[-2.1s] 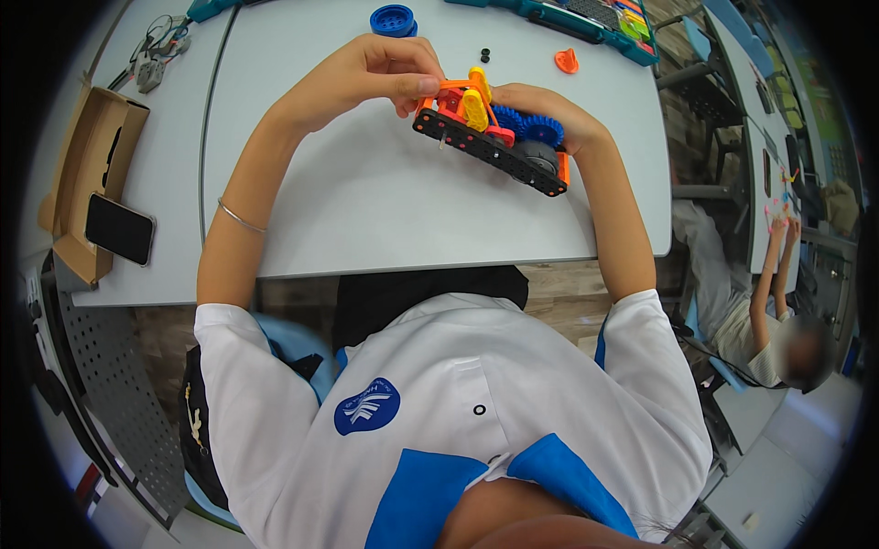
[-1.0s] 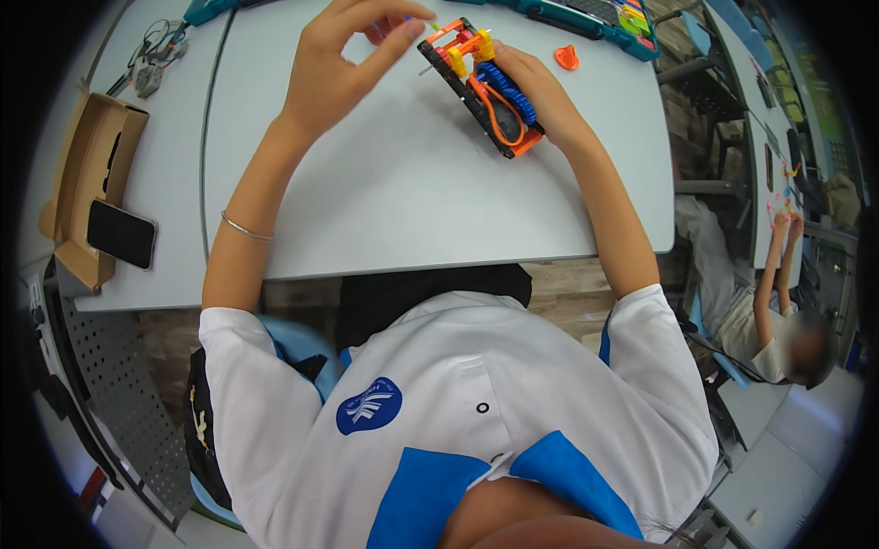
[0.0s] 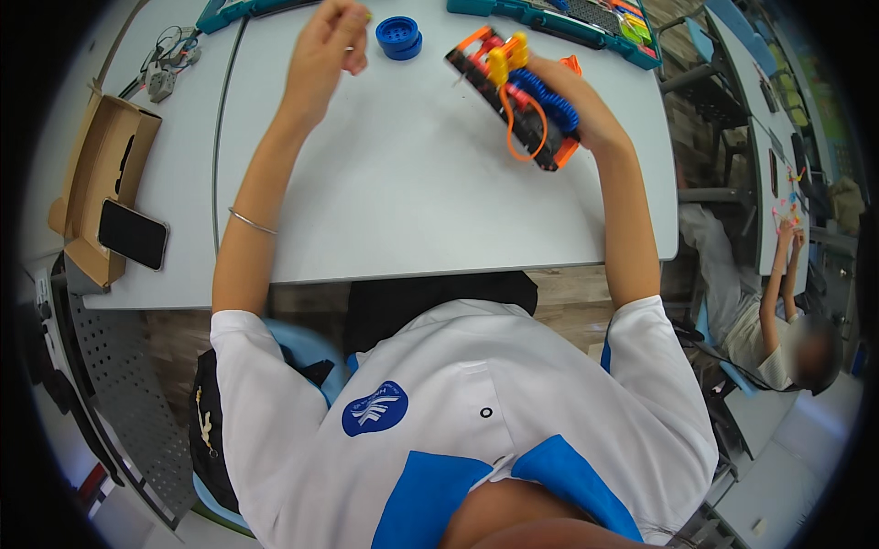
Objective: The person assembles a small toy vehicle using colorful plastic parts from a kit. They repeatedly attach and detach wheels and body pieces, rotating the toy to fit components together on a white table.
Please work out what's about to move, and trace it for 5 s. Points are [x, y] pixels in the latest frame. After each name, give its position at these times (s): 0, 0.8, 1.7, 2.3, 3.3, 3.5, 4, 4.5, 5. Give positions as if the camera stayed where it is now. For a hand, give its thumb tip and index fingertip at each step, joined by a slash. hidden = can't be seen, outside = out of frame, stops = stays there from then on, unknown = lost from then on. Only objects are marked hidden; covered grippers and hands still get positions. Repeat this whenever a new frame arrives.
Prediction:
toy vehicle chassis with motor: [514, 99] [541, 73] [478, 85] [463, 69] [476, 62] [477, 67] [472, 67] [463, 69] [454, 90]
small green pin: [368, 16] [481, 61] hidden hidden hidden hidden hidden hidden hidden
left hand: [364, 14]/[375, 21] [475, 66]/[482, 49] [488, 39]/[499, 58] [453, 9]/[468, 28] [485, 31]/[469, 47] [511, 59]/[472, 60] [494, 50]/[480, 48] [481, 44]/[482, 41] [419, 11]/[454, 21]
right hand: [534, 48]/[512, 55] [567, 35]/[543, 46] [493, 76]/[491, 71] [466, 117]/[462, 113] [480, 96]/[483, 95] [481, 105]/[488, 102] [473, 102]/[464, 100] [475, 91]/[470, 91] [469, 107]/[469, 98]

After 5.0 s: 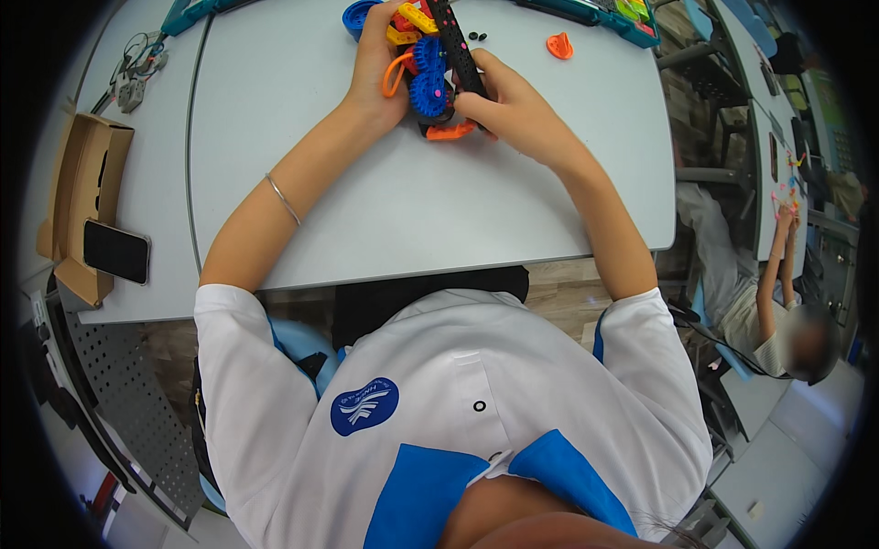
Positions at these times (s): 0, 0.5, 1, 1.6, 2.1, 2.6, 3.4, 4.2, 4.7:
toy vehicle chassis with motor: [431, 75] [430, 84] [439, 82] [440, 77] [443, 118] [422, 109] [427, 116] [425, 122] [427, 115]
left hand: outside/[429, 1] [384, 12]/[431, 14] outside outside/[440, 25] [495, 51]/[477, 91] [465, 37]/[453, 68] [485, 46]/[450, 89] [507, 65]/[441, 97] [506, 63]/[443, 89]
right hand: [447, 94]/[449, 83] [453, 61]/[459, 95] [460, 49]/[473, 91] [458, 56]/[457, 86] [489, 53]/[473, 67] [482, 51]/[470, 59] [487, 54]/[462, 66] [483, 60]/[452, 62] [481, 53]/[456, 54]

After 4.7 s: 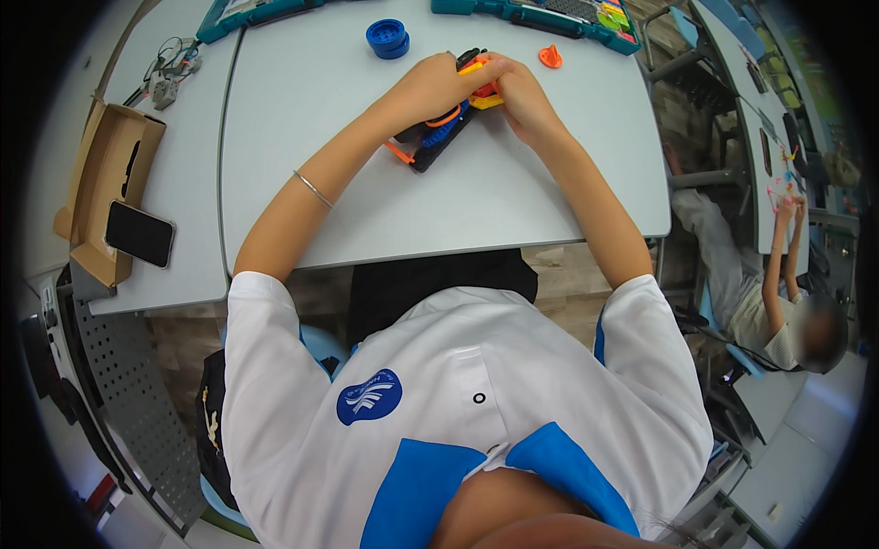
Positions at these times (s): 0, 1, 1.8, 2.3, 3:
toy vehicle chassis with motor: [439, 121] [410, 86] [388, 101] [392, 91] [385, 116]
black beam with yellow and orange parts: hidden [477, 90] [479, 76] [468, 50] [434, 72]
blue gears with orange rubber band: hidden [418, 91] [488, 192] stops
left hand: [506, 72]/[453, 99] [455, 41]/[445, 58] [442, 63]/[420, 55] [424, 53]/[407, 42] [484, 91]/[471, 84]
right hand: [485, 66]/[463, 68] [509, 47]/[483, 37] [515, 50]/[489, 42] [509, 43]/[493, 45] [480, 89]/[496, 90]

